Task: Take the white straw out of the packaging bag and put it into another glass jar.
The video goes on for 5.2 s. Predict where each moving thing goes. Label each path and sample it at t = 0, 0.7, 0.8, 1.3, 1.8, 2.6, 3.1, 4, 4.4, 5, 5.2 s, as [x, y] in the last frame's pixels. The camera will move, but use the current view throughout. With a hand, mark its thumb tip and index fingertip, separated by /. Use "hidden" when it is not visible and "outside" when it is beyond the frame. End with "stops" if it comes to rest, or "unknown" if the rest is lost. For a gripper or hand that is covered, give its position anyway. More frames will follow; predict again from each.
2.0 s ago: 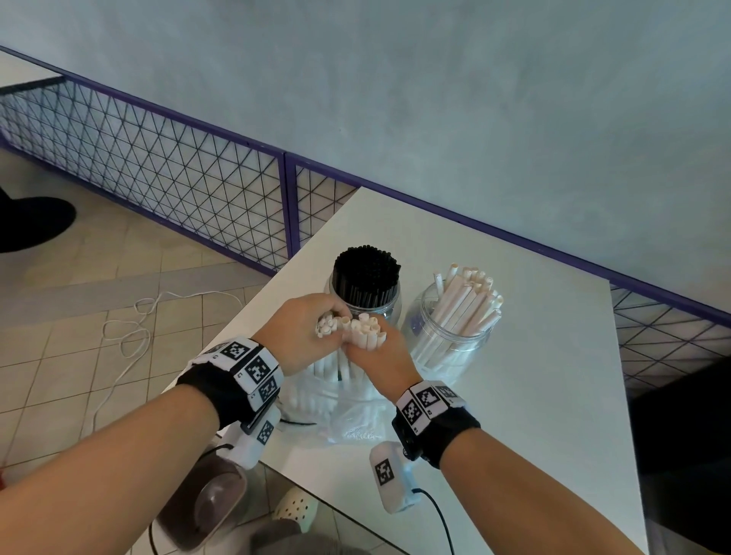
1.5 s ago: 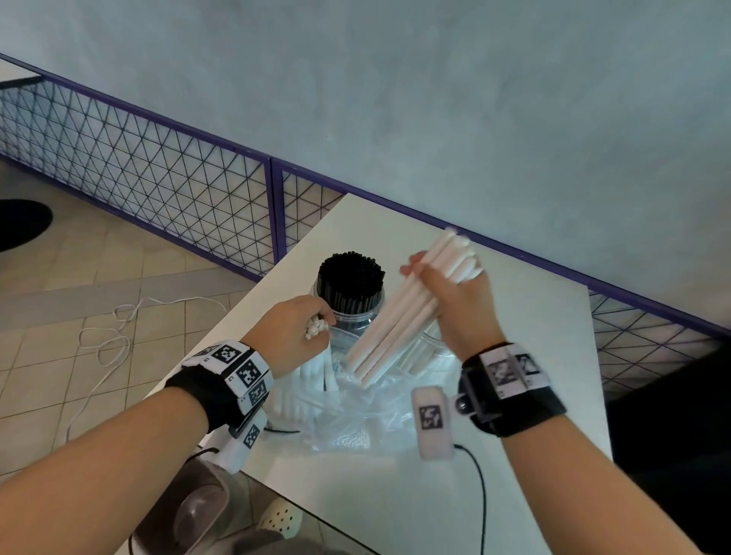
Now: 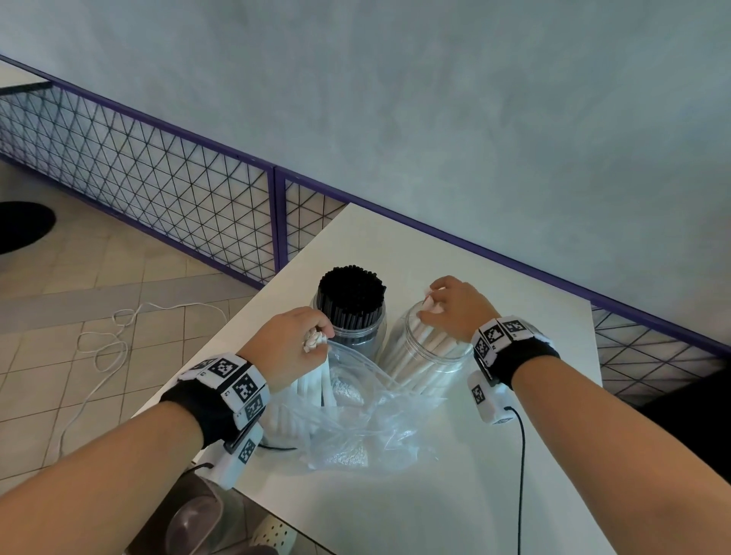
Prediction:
bunch of white wrapped straws: hidden hidden hidden hidden hidden hidden hidden [324, 373] [364, 358] [461, 307] [461, 304]
bunch of white wrapped straws: [308, 382] [307, 382] [306, 383] [306, 385] [305, 384] [304, 380] [302, 380] [282, 395] [281, 391] stops
left hand: [324, 345]/[331, 336] [324, 347]/[330, 339] [323, 347]/[328, 339] [324, 349]/[328, 340] [323, 349]/[328, 339] [323, 345]/[327, 335] [324, 348]/[328, 332] [305, 370]/[312, 345] [303, 352]/[302, 346] [306, 347]/[305, 336] [306, 347]/[304, 337]
right hand: [419, 312]/[427, 308] [440, 283]/[445, 280] [435, 290]/[445, 293] [427, 306]/[444, 275] [425, 339]/[432, 285] [442, 304]/[446, 295] [449, 287]/[466, 271] [297, 382]/[312, 350] [358, 333]/[356, 332] [455, 278]/[462, 276] [451, 277]/[465, 272]

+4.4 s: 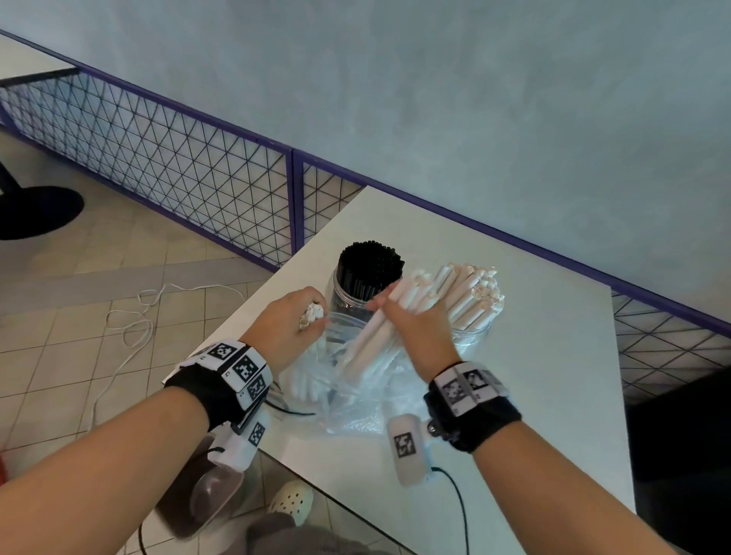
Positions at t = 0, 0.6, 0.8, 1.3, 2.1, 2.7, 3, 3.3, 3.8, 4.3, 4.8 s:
bunch of white wrapped straws: [384, 324] [479, 279] [479, 277] [459, 287] [445, 307] hidden hidden hidden hidden hidden hidden
bunch of white wrapped straws: [305, 355] [310, 355] [308, 353] [308, 351] [309, 348] [310, 346] [309, 343] [313, 336] [325, 335] [380, 324] [382, 348]
clear plastic packaging bag: [358, 391] [358, 391] [358, 391] [358, 391] [358, 391] [358, 391] [358, 391] [358, 391] [358, 391] [334, 377] [343, 376]
left hand: [325, 319]/[325, 313] [328, 314]/[328, 305] [328, 314]/[326, 305] [327, 310]/[326, 301] [327, 310]/[326, 300] [328, 310]/[326, 301] [333, 310]/[327, 290] [338, 340]/[326, 281] [311, 329]/[314, 317] [301, 357]/[304, 311] [326, 387]/[308, 319]
right hand: [379, 300]/[377, 299] [474, 250]/[481, 250] [470, 250]/[484, 247] [463, 253]/[500, 219] [425, 294]/[451, 249] [438, 281]/[448, 254] [407, 276]/[421, 237] [307, 352]/[322, 305] [297, 339]/[309, 324] [360, 323]/[375, 304] [353, 356]/[366, 347]

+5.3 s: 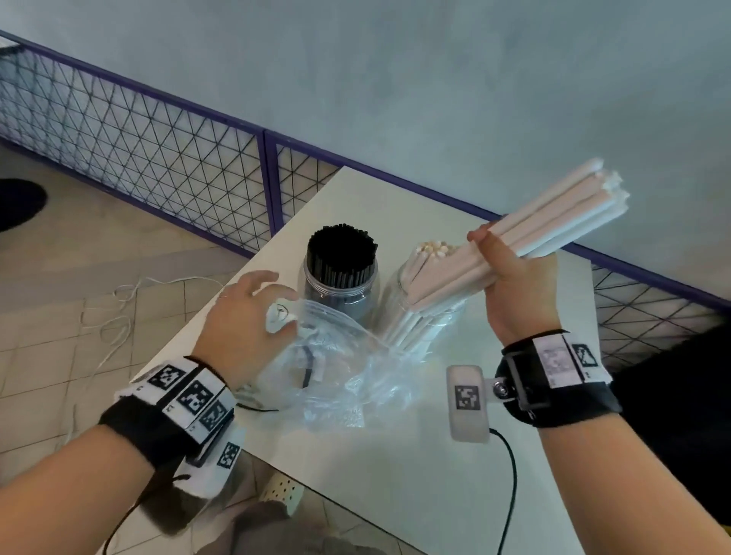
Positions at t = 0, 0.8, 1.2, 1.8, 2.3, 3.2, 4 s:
bunch of white wrapped straws: [514, 240] [468, 225] [464, 229] [458, 250] [447, 249] [430, 285] [428, 283]
clear plastic packaging bag: [337, 368] [358, 385] stops
left hand: [295, 328]/[299, 299] [389, 312]/[415, 287] [425, 282]/[405, 285] [432, 289]/[412, 235] [424, 264]/[430, 228] [417, 258]/[425, 248] [418, 248]/[418, 238]
right hand: [474, 236]/[483, 233] [443, 223]/[448, 219] [436, 239]/[436, 230] [419, 278]/[448, 254] [418, 269]/[460, 237] [424, 284]/[472, 239] [411, 287]/[461, 244]

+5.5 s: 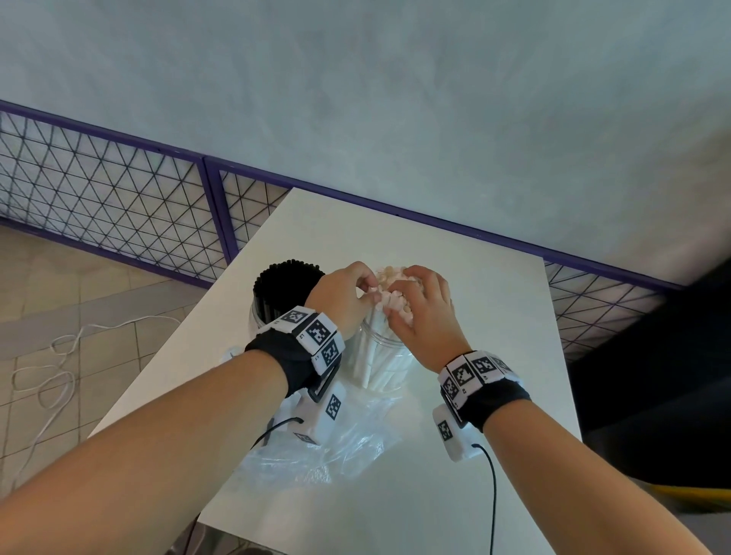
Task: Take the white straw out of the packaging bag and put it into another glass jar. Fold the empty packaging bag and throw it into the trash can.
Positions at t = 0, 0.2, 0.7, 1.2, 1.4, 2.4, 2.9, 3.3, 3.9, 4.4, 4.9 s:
clear plastic packaging bag: [324, 442] [324, 442] [324, 442] [324, 442] [324, 442] [324, 442] [295, 432] [304, 434] [315, 443] [321, 406] [320, 405]
left hand: [379, 290]/[375, 287] [378, 293]/[377, 288] [372, 296]/[375, 290] [378, 289]/[379, 275] [376, 284]/[375, 275] [315, 310]/[335, 302] [221, 402]/[213, 382] [184, 377]/[221, 378] [299, 374]/[260, 294] [230, 343]/[219, 348] [238, 337]/[228, 337]
right hand: [388, 310]/[391, 288] [375, 317]/[391, 292] [392, 315]/[396, 298] [389, 317]/[395, 295] [393, 315]/[395, 282] [379, 329]/[380, 298] [365, 417]/[353, 393] [416, 394]/[393, 392] [340, 382]/[352, 371] [404, 343]/[412, 333] [401, 262]/[409, 270]

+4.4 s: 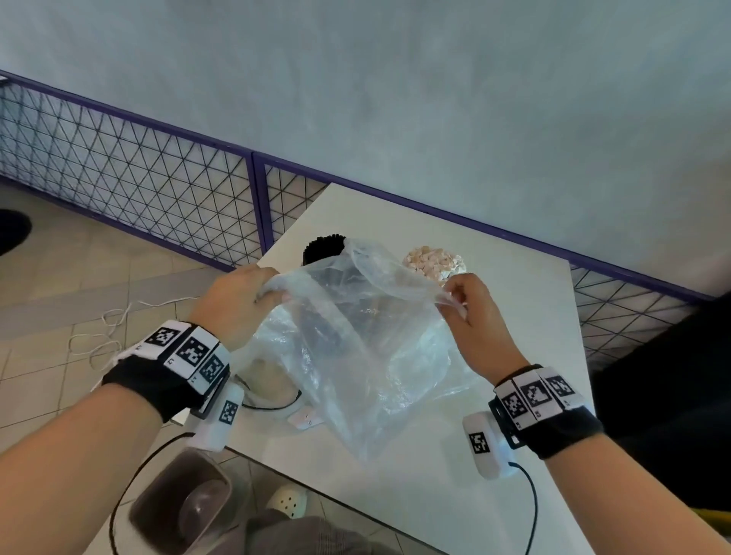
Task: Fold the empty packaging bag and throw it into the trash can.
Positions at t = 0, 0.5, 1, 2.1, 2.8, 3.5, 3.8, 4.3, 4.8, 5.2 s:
clear plastic packaging bag: [363, 343] [365, 336] [371, 314] [384, 266] [368, 286] [385, 258] [370, 241] [365, 261] [370, 298] [378, 293]
left hand: [289, 288]/[280, 292] [297, 284]/[287, 285] [269, 246]/[272, 240] [289, 342]/[266, 341] [295, 313]/[304, 255] [297, 272]/[301, 263] [319, 261]/[320, 251] [354, 259]/[362, 250] [368, 336]/[383, 246] [334, 294]/[361, 256]
right hand: [435, 302]/[442, 294] [439, 225]/[446, 230] [472, 310]/[461, 317] [426, 368]/[450, 319] [426, 321]/[459, 250] [442, 270]/[455, 269] [405, 281]/[413, 240] [351, 331]/[393, 211] [385, 310]/[395, 310] [385, 321]/[381, 287]

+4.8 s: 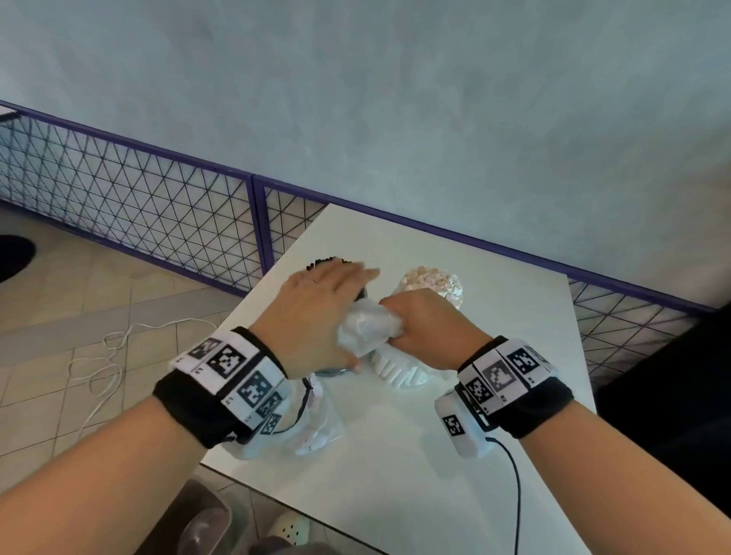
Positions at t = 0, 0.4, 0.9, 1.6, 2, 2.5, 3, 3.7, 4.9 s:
clear plastic packaging bag: [365, 324] [374, 319] [367, 306] [362, 295] [344, 287] [352, 294] [371, 311] [341, 313] [301, 384]
left hand: [365, 361]/[378, 271] [330, 319]/[356, 281] [330, 307]/[341, 269] [357, 293]/[339, 284] [364, 274]/[366, 287] [349, 282]/[351, 274] [380, 308]/[376, 286] [341, 284]/[363, 304] [293, 366]/[294, 359]
right hand: [382, 333]/[391, 334] [382, 344]/[377, 310] [379, 302]/[393, 263] [380, 308]/[385, 278] [361, 335]/[353, 294] [399, 313]/[393, 270] [374, 312]/[386, 300] [358, 325]/[356, 291] [308, 414]/[312, 372]

